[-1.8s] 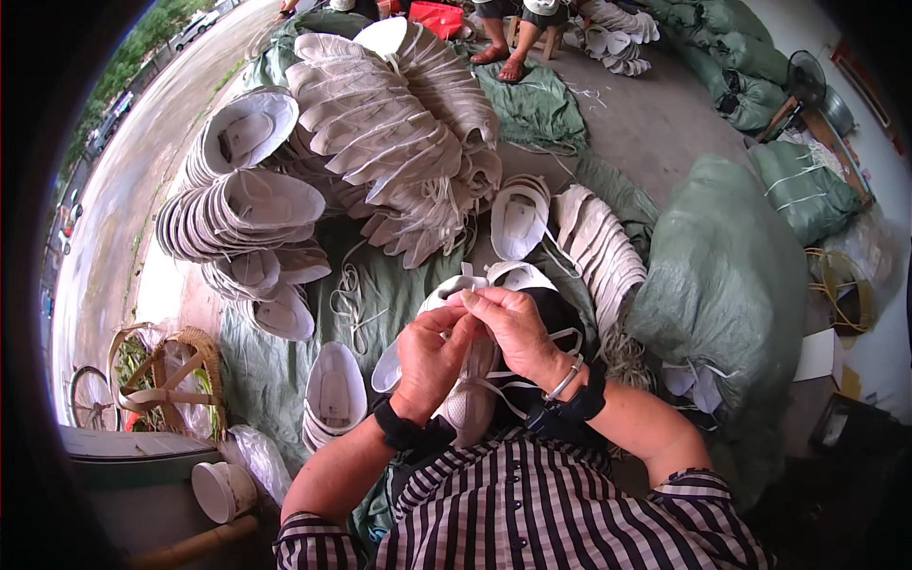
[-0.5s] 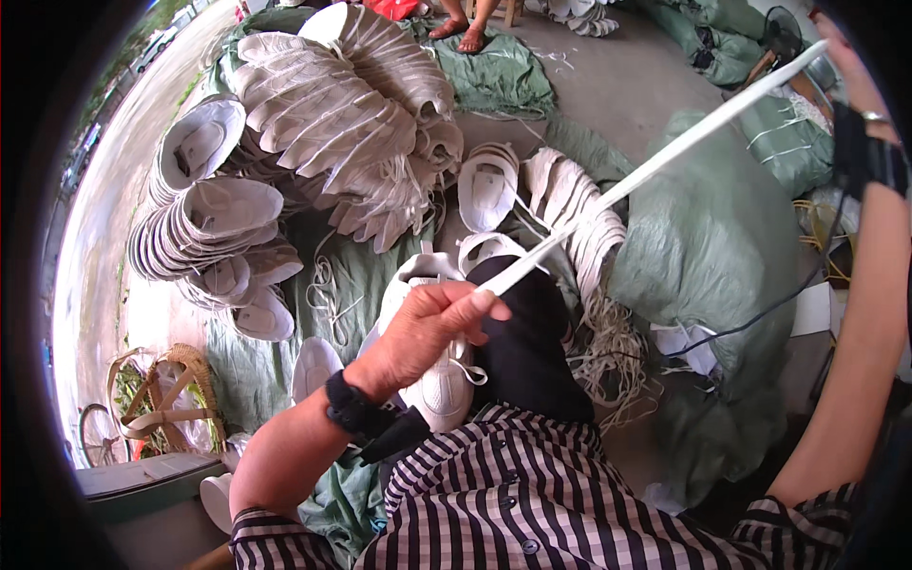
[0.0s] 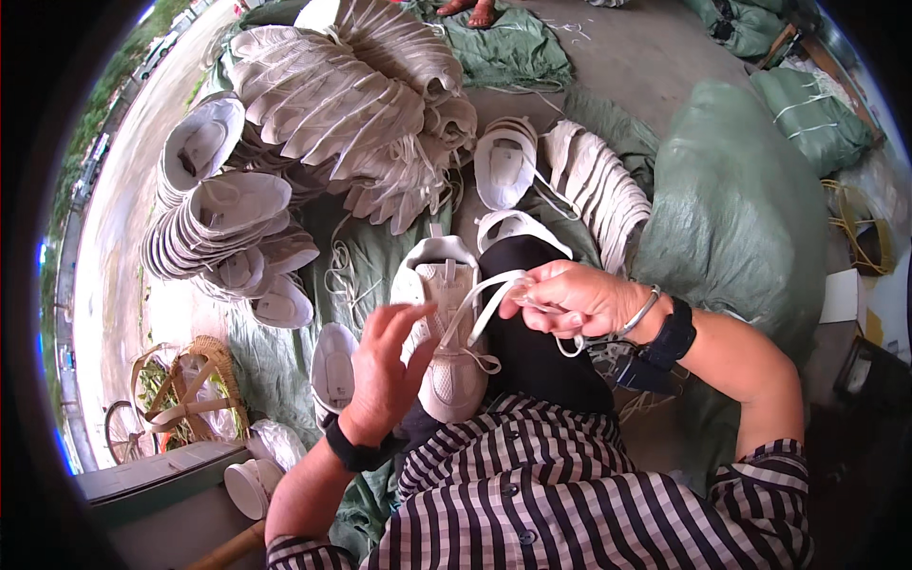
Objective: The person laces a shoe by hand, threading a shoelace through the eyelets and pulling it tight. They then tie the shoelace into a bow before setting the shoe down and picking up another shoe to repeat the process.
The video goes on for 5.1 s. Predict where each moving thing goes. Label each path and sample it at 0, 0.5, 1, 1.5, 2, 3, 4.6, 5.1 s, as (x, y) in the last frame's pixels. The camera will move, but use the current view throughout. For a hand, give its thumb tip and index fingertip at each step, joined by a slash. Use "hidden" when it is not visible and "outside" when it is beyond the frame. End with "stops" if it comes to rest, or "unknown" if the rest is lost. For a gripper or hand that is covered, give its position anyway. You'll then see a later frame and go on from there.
white shoelace: (484, 302) (483, 341) (466, 285) (430, 225) (457, 264) (472, 273) (452, 350) (449, 348)
left hand: (442, 346)/(437, 313) (436, 374)/(422, 368) (448, 396)/(417, 345) (448, 398)/(418, 349) (444, 371)/(462, 350) (484, 346)/(487, 330) (189, 389)/(193, 392) (322, 296)/(333, 311)
right hand: (518, 301)/(507, 314) (484, 371)/(500, 379) (477, 222)/(492, 247) (422, 143)/(425, 170) (447, 215)/(459, 234) (460, 206)/(466, 238) (714, 353)/(711, 360) (563, 262)/(554, 238)

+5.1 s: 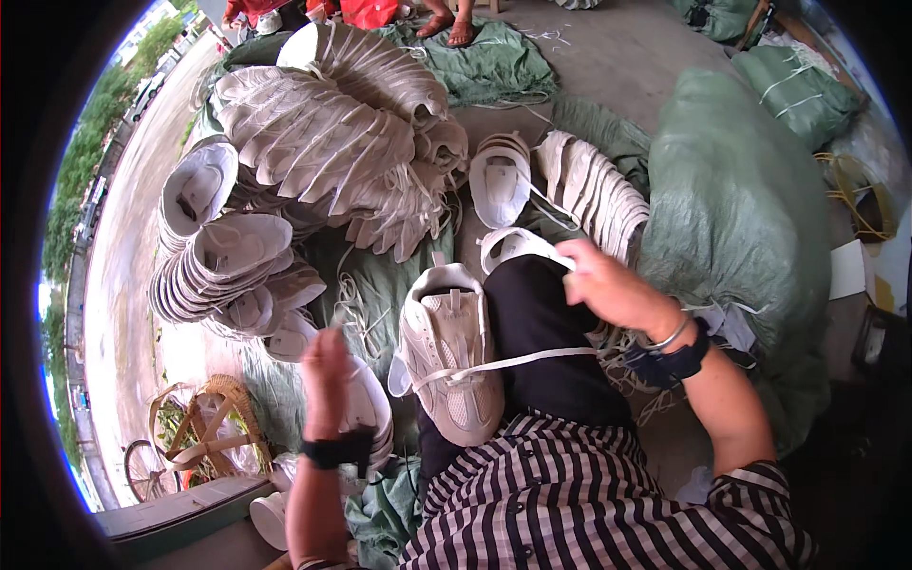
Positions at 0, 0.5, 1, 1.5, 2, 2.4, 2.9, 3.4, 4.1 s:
white sneaker upper: (452, 353) (452, 353) (452, 353) (453, 355) (452, 356) (451, 347) (427, 304) (417, 302) (458, 364)
white shoelace: (463, 372) (457, 376) (466, 380) (465, 380) (464, 378) (450, 379) hidden hidden (494, 382)
left hand: (333, 331)/(345, 345) (408, 379)/(413, 380) (431, 386)/(433, 387) (431, 384)/(436, 386) (430, 375)/(432, 387) (434, 377)/(432, 367) (424, 367)/(429, 360) (428, 315)/(435, 308) (484, 372)/(472, 357)
right hand: (568, 276)/(557, 252) (493, 305)/(484, 301) (506, 374)/(516, 375) (500, 363)/(509, 366) (493, 369)/(501, 367) (488, 367)/(489, 359) (463, 365)/(465, 352) (463, 352)/(439, 335) (504, 362)/(500, 362)

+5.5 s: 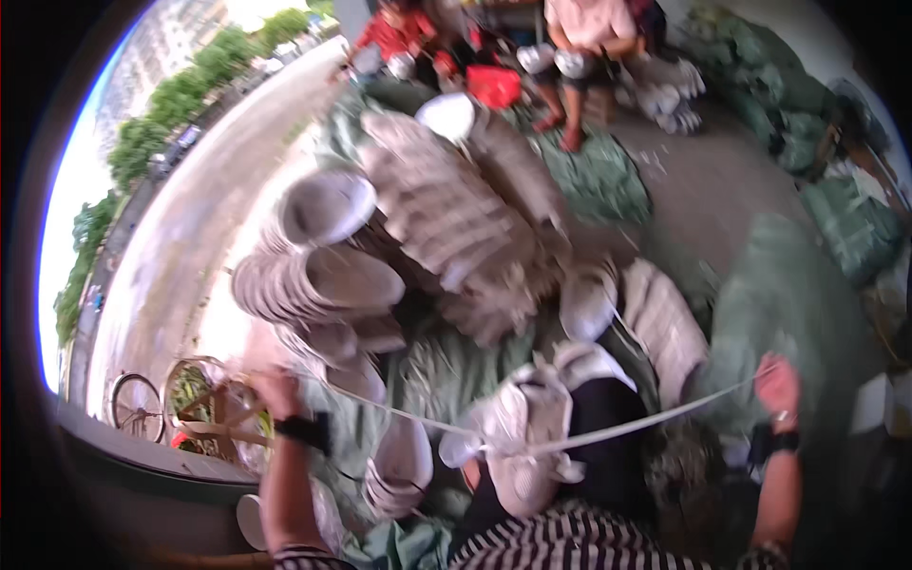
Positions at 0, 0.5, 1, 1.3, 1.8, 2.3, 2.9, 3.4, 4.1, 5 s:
white shoelace: (527, 449) (545, 447) (548, 447) (558, 450) (561, 441) (546, 444) (535, 441) (522, 435) (516, 436) (530, 446)
left hand: (295, 364)/(296, 367) (483, 429)/(494, 420) (487, 454)/(496, 437) (515, 459)/(533, 444) (526, 438)/(523, 427) (512, 455)/(501, 451) (458, 386)/(459, 391) (387, 370)/(389, 374) (415, 388)/(415, 392) (407, 402)/(409, 407)
right hand: (776, 366)/(775, 362) (611, 441)/(604, 444) (610, 475)/(602, 476) (597, 439)/(589, 436) (629, 424)/(631, 424) (554, 464)/(561, 460) (578, 463)/(581, 454) (575, 452)/(579, 447) (559, 460)/(555, 452) (643, 434)/(632, 433)

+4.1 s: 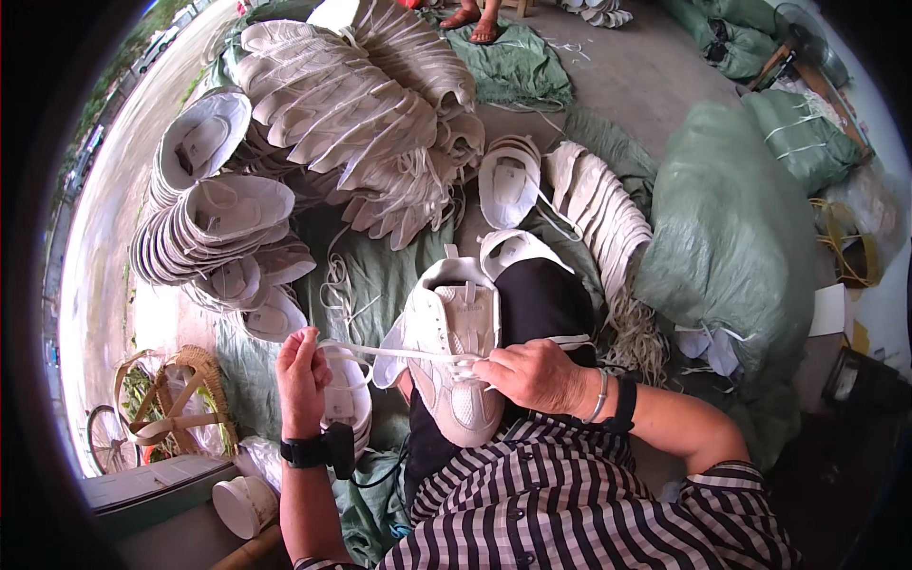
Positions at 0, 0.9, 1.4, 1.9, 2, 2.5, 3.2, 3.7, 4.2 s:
white shoelace: (435, 358) (455, 364) (478, 365) (473, 366) (482, 363) (494, 363) (458, 368) stops
left hand: (309, 330)/(311, 334) (313, 347)/(318, 352) (473, 426)/(500, 407) (433, 373)/(423, 366) (428, 371)/(418, 366) (451, 380)/(443, 370) (356, 347)/(367, 347) (405, 356)/(410, 352) (418, 366)/(422, 374)
right hand: (492, 376)/(484, 368) (586, 329)/(572, 329) (517, 330)/(515, 327) (523, 366)/(526, 379) (551, 348)/(551, 373) (610, 324)/(597, 338) (509, 347)/(517, 340) (504, 358)/(516, 353) (496, 366)/(506, 356)

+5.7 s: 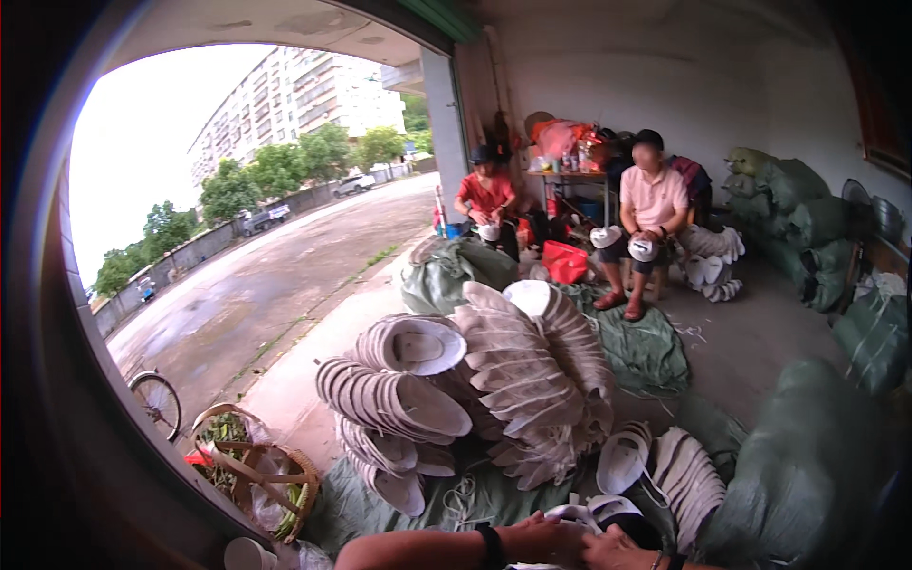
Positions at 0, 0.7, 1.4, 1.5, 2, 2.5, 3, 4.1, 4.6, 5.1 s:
white sneaker upper: (570, 530) (564, 541) (556, 543) (557, 543) (554, 549) (554, 550) (553, 543) (542, 568) stops
left hand: (545, 522)/(565, 524) (566, 557)/(566, 546) (571, 541)/(575, 532) (572, 543)/(577, 532) (565, 526)/(573, 521) (561, 540)/(569, 524) (564, 520)/(565, 508) (561, 543)/(570, 505) (558, 543)/(564, 538) (557, 543)/(561, 521)
right hand: (576, 569)/(581, 552) (575, 554)/(574, 552) (557, 556)/(558, 554) (559, 553)/(560, 551) (556, 551)/(560, 551) (548, 560)/(547, 560) (549, 559)/(553, 566) stops

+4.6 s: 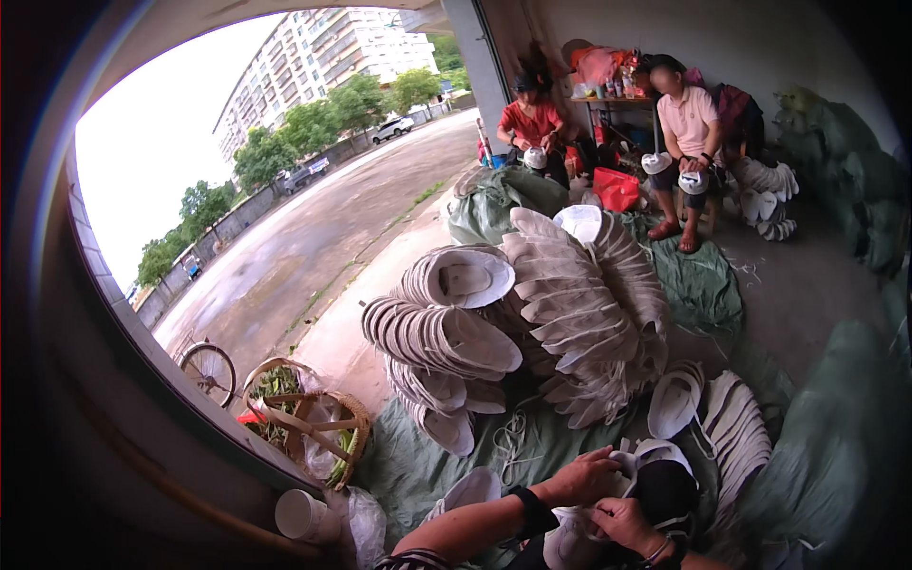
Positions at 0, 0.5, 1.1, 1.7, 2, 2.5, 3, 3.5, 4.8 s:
white sneaker upper: (584, 516) (586, 514) (589, 522) (594, 511) (591, 505) (591, 505) (595, 500) (592, 502) (590, 506)
white shoelace: hidden hidden hidden (624, 523) (606, 505) (608, 520) stops
left hand: (603, 492)/(610, 487) (602, 491)/(609, 468) (608, 494)/(613, 467) (628, 506)/(630, 509) (526, 421)/(534, 429) (527, 469)/(537, 469) (585, 523)/(582, 516) (581, 532)/(579, 516) (568, 503)/(562, 497)
right hand: (588, 512)/(589, 519) (594, 513)/(594, 518) (632, 499)/(626, 503) (645, 506)/(641, 505) (715, 457)/(702, 477) (744, 482)/(736, 483) (615, 550)/(617, 548) (647, 506)/(642, 504) (715, 477)/(709, 481)

